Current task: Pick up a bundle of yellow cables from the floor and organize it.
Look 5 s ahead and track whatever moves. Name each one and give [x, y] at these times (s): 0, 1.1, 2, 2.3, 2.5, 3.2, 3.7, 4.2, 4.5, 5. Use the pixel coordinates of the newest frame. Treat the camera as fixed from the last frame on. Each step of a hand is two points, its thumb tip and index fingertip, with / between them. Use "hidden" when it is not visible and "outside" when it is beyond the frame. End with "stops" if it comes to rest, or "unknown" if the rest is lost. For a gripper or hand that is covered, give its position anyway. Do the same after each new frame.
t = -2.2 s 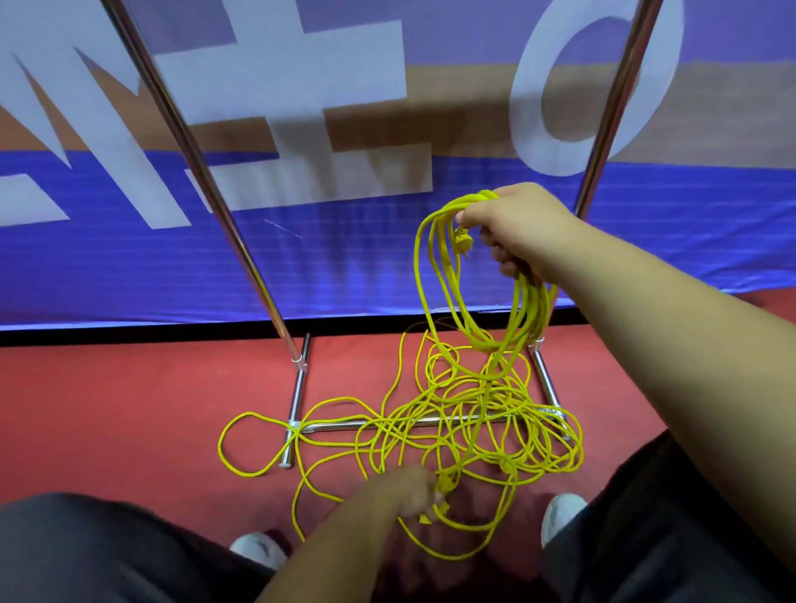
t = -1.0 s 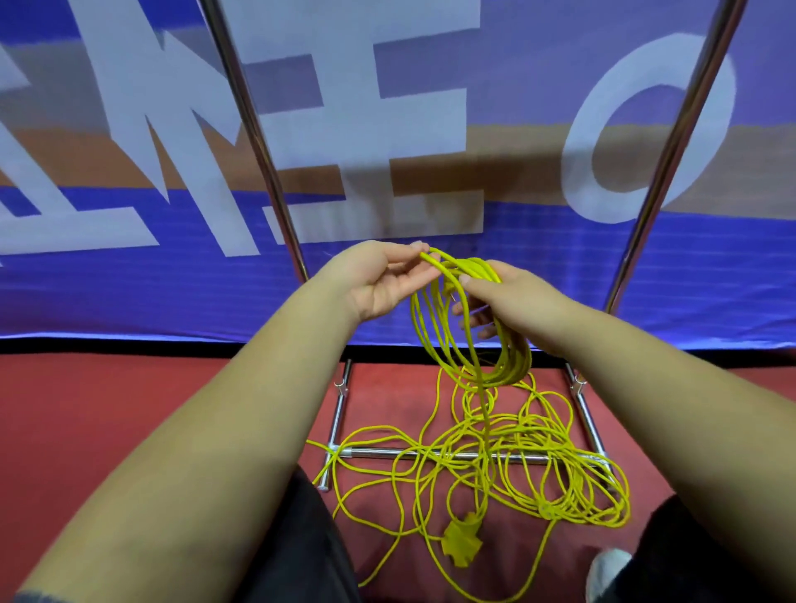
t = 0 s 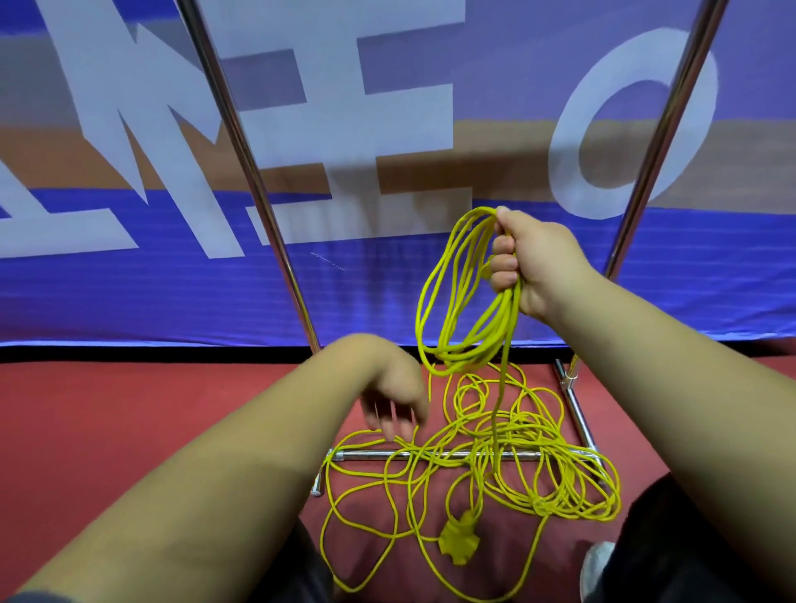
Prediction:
yellow extension cable: [479, 342] [524, 342] [512, 360] [467, 382] [468, 381] [501, 330] [519, 316] [494, 346] [491, 386] [484, 388]
left hand: [427, 416]/[418, 423] [436, 350]/[418, 349] [408, 294]/[416, 289] [377, 276]/[380, 270] [368, 281]/[373, 279] [493, 392]/[490, 377] [507, 355]/[508, 372] [447, 304]/[449, 323] [418, 296]/[400, 259] [406, 262]/[415, 260]
right hand: [496, 212]/[498, 230] [536, 207]/[558, 228] [484, 269]/[505, 280] [434, 319]/[432, 324] [427, 331]/[431, 332] [486, 249]/[484, 244] [536, 208]/[533, 211] [489, 235]/[493, 238] [455, 253]/[460, 272] [447, 273]/[474, 281]

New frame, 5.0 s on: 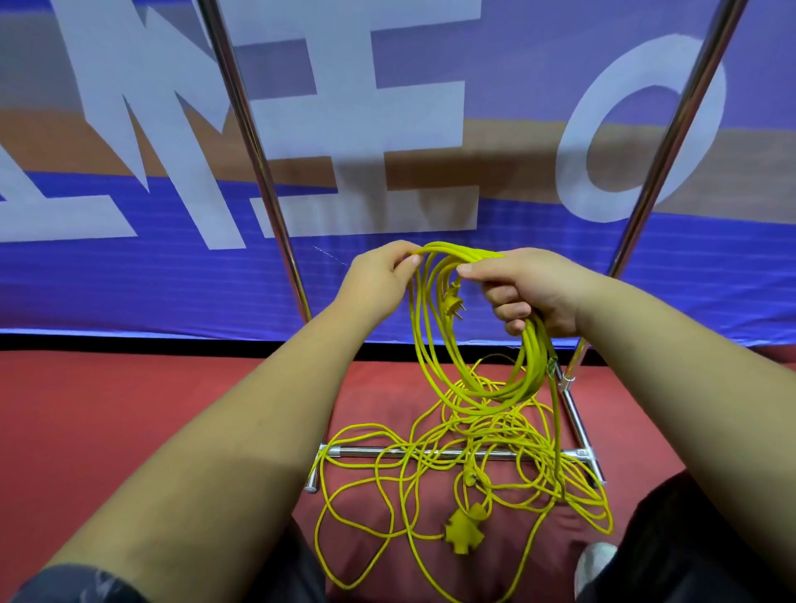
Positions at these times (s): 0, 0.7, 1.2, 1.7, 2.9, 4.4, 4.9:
yellow extension cable: [491, 385] [506, 384] [541, 351] [580, 357] [450, 352] [573, 345] [509, 358]
left hand: [414, 258]/[423, 256] [422, 272]/[423, 248] [508, 452]/[503, 421] [516, 445]/[523, 458] [369, 240]/[375, 245] [386, 253]/[403, 275] [420, 242]/[438, 232]
right hand: [458, 269]/[485, 278] [467, 264]/[494, 273] [518, 233]/[542, 247] [546, 244]/[568, 255] [426, 279]/[420, 280] [529, 236]/[530, 260] [473, 267]/[473, 282]

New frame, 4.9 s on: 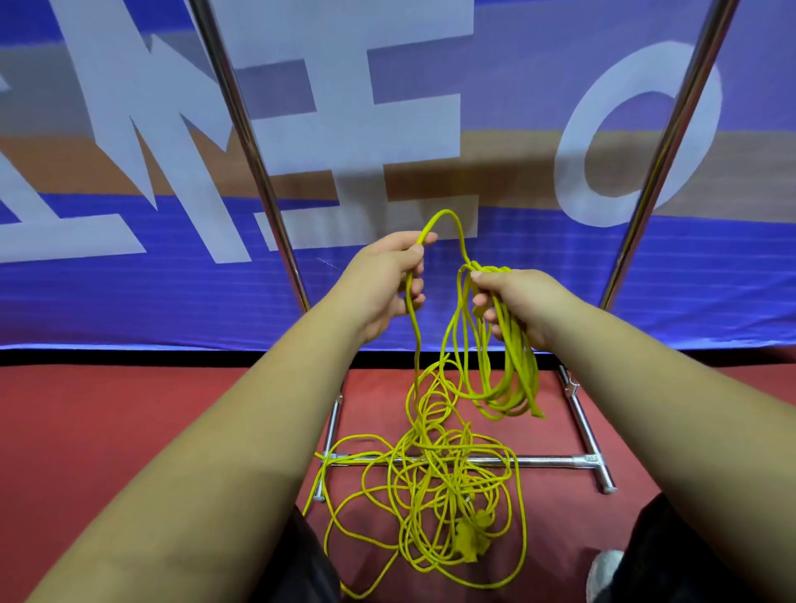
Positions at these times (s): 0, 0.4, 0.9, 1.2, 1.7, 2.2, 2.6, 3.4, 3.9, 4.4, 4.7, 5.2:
yellow extension cable: [510, 367] [504, 369] [508, 367] [502, 370] [508, 359] [509, 365] [527, 360] [501, 345] [518, 394] [509, 406] [499, 397] [517, 371]
left hand: [418, 254]/[436, 243] [446, 290]/[465, 271] [428, 302]/[427, 286] [448, 299]/[451, 278] [486, 341]/[488, 333] [445, 444]/[456, 441] [422, 343]/[418, 346] [408, 304]/[417, 294] [471, 338]/[440, 246] [469, 328]/[467, 309] [452, 298]/[443, 301] [456, 367]/[445, 384]
right hand: [472, 276]/[473, 292] [494, 252]/[484, 282] [491, 276]/[484, 283] [486, 273]/[478, 286] [484, 254]/[484, 272] [502, 236]/[502, 252] [506, 243]/[503, 259] [489, 255]/[498, 267] [483, 279]/[493, 311] [484, 260]/[491, 286] [494, 244]/[504, 267] [508, 237]/[514, 261]

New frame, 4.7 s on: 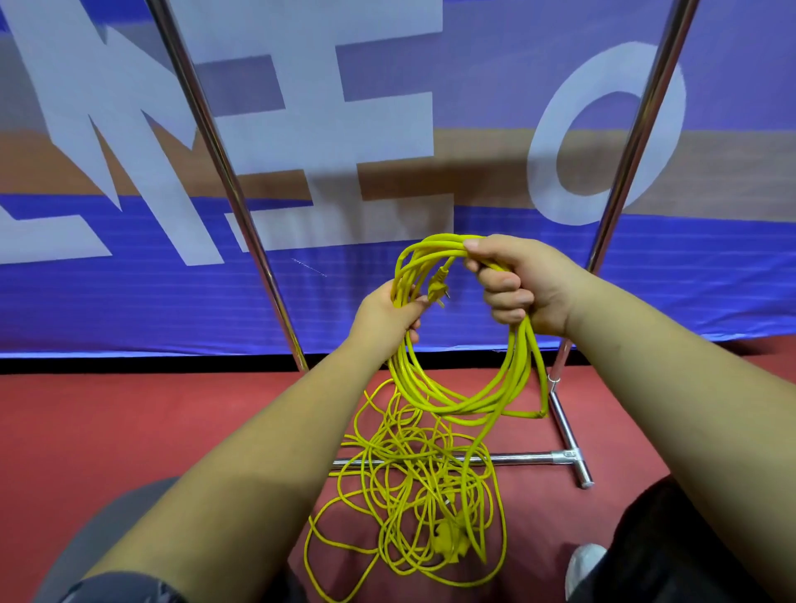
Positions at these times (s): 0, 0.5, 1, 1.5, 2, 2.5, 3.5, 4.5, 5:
yellow extension cable: [473, 398] [490, 371] [530, 419] [566, 460] [545, 419] [483, 348] [437, 368] [420, 414] [433, 415]
left hand: [426, 298]/[418, 302] [433, 368]/[423, 385] [473, 559]/[489, 524] [426, 465]/[442, 439] [419, 342]/[413, 352] [393, 204]/[404, 217] [424, 293]/[412, 296] [366, 316]/[382, 305] [392, 299]/[387, 293]
right hand: [465, 243]/[475, 267] [479, 236]/[486, 261] [481, 309]/[495, 326] [498, 367]/[517, 385] [500, 329]/[515, 350] [476, 255]/[480, 271] [397, 266]/[410, 287] [402, 306]/[400, 315] [401, 310]/[407, 310]

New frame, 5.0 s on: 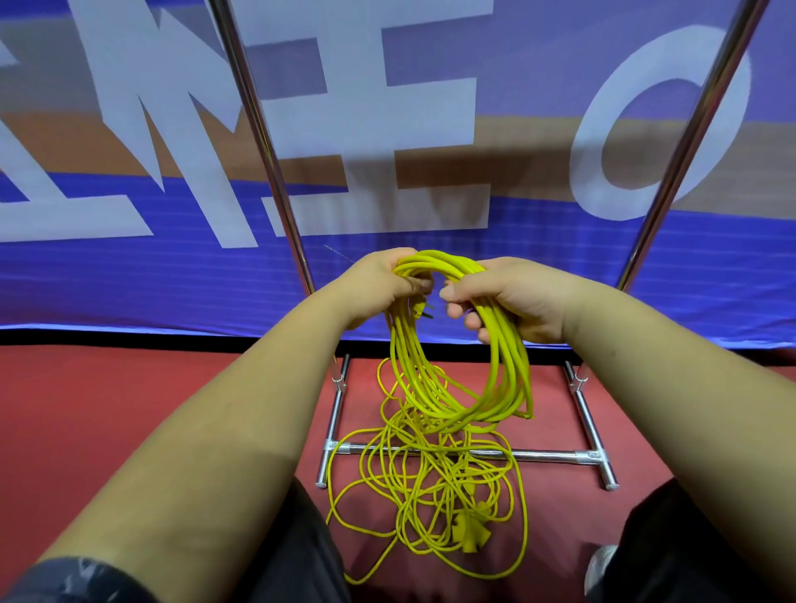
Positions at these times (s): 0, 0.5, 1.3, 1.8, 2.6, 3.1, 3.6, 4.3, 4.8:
yellow extension cable: [466, 404] [513, 361] [569, 373] [557, 325] [494, 338] [488, 359] [486, 357] [485, 389] [473, 367]
left hand: [428, 287]/[423, 281] [429, 313]/[415, 318] [432, 402]/[434, 406] [433, 189]/[445, 184] [317, 291]/[335, 284] [442, 287]/[439, 261] [419, 241]/[415, 242] [445, 283]/[450, 274] [441, 259]/[415, 263]
right hand: [440, 298]/[447, 297] [475, 270]/[481, 275] [534, 270]/[546, 271] [533, 245]/[542, 249] [499, 229]/[492, 250] [460, 250]/[462, 270] [440, 271]/[445, 281] [466, 274]/[488, 289] [484, 289]/[488, 281]

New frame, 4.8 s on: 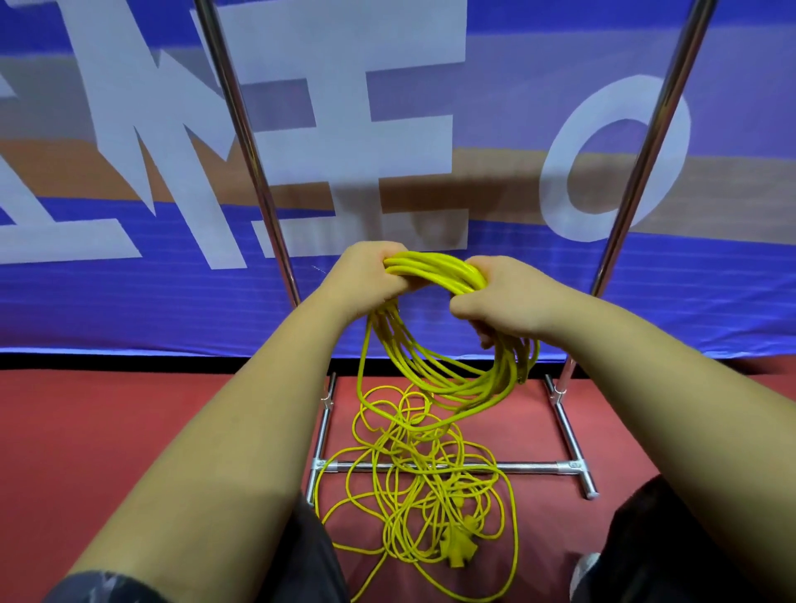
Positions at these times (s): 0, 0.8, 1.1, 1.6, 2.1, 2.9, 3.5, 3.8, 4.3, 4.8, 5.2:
yellow extension cable: [454, 379] [532, 399] [559, 393] [540, 372] [468, 345] [459, 371] [500, 350] [509, 343] [509, 335] [506, 334] [505, 345]
left hand: [423, 279]/[400, 283] [440, 482]/[439, 439] [420, 461]/[435, 449] [405, 298]/[414, 298] [372, 160]/[380, 154] [396, 273]/[402, 267] [481, 359]/[484, 358] [488, 361]/[488, 356] [500, 321]/[489, 321] [444, 377]/[438, 381] [470, 338]/[444, 346]
right hand: [462, 306]/[466, 299] [509, 323]/[516, 327] [523, 318]/[534, 321] [513, 305]/[529, 306] [492, 275]/[491, 273] [459, 290]/[453, 283] [487, 266]/[486, 270] [490, 257]/[489, 264] [483, 251]/[482, 260] [498, 245]/[496, 249] [489, 243]/[486, 250]

